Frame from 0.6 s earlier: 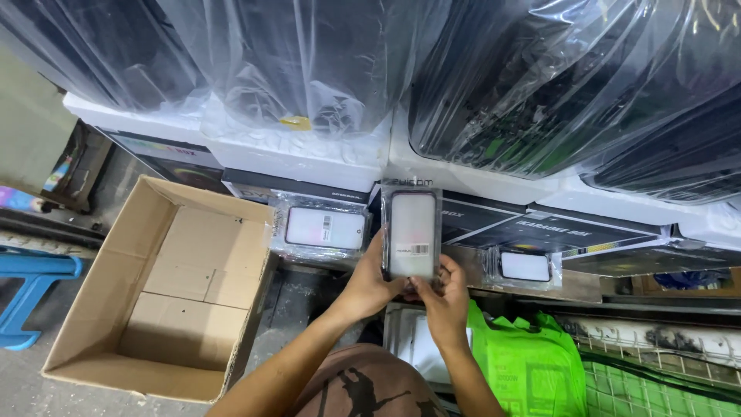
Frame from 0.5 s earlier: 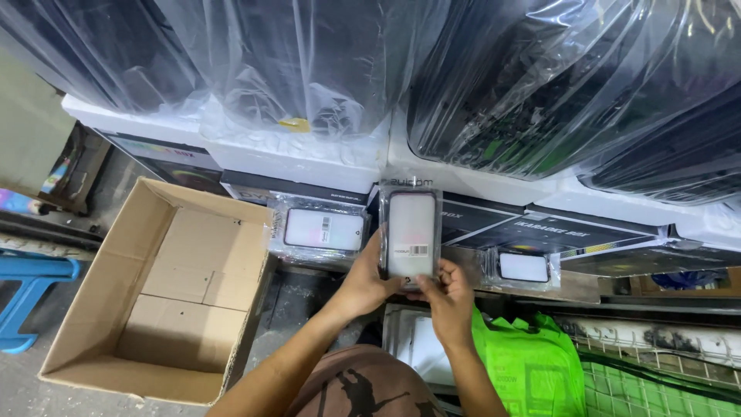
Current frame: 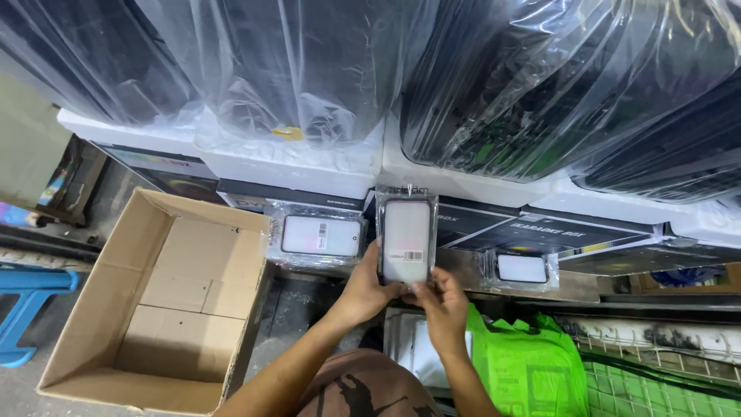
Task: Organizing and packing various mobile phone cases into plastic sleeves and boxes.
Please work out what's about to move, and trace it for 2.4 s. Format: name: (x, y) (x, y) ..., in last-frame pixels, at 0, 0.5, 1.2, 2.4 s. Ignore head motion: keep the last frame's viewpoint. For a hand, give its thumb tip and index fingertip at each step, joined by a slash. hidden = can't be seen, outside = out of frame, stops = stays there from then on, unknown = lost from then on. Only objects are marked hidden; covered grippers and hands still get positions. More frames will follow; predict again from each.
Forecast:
stack of black-rimmed clear phone cases in plastic sleeves: (406, 240) (392, 246) (420, 275) (409, 235)
left hand: (405, 288)/(393, 236) (401, 281)/(398, 266) (381, 281)/(385, 272) (403, 273)/(398, 241)
right hand: (421, 283)/(424, 269) (430, 294)/(428, 281) (448, 296)/(451, 284) (416, 260)/(428, 233)

